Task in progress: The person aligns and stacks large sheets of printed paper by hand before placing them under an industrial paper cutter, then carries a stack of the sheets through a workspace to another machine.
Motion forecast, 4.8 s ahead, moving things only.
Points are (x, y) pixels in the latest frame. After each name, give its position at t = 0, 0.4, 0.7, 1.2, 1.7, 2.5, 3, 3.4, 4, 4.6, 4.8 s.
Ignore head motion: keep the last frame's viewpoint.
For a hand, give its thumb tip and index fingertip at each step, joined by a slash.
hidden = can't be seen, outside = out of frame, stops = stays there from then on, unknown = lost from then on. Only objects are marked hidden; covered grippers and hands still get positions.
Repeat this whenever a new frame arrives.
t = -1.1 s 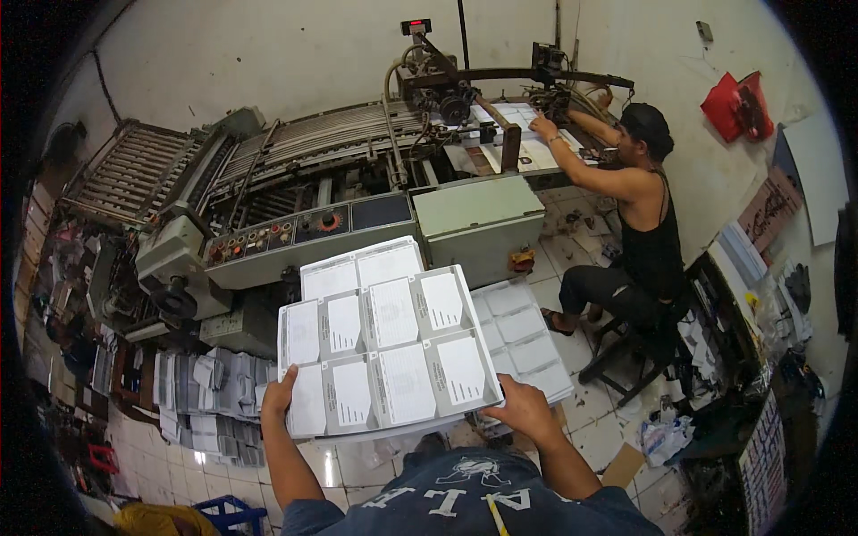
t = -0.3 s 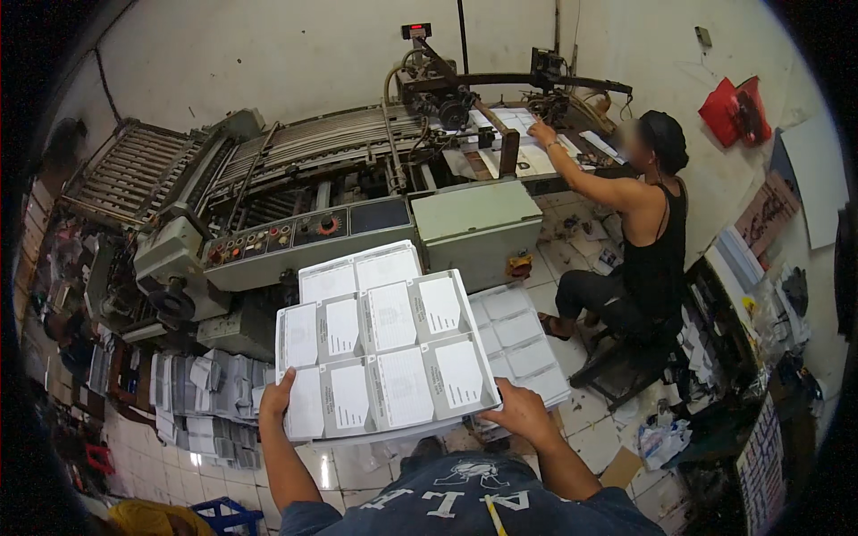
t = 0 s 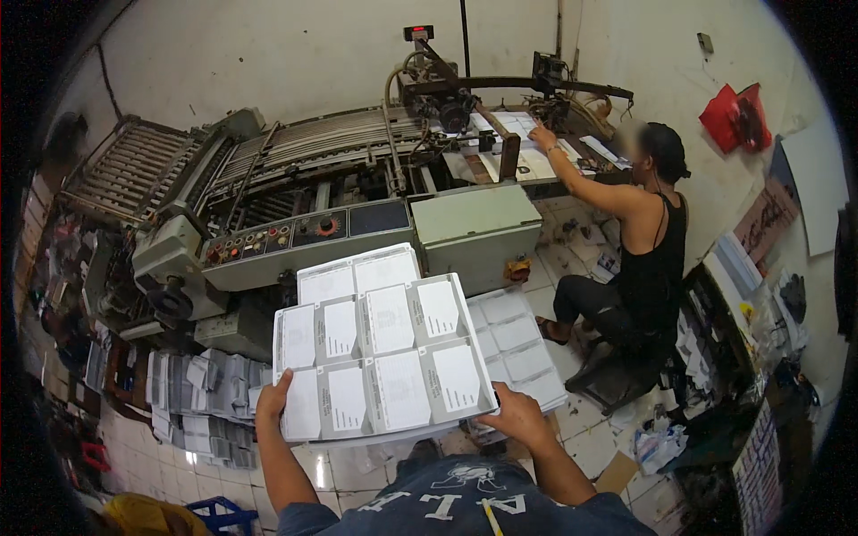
right hand: (478, 420)/(493, 387) (477, 375)/(489, 364) (465, 365)/(469, 365) stops

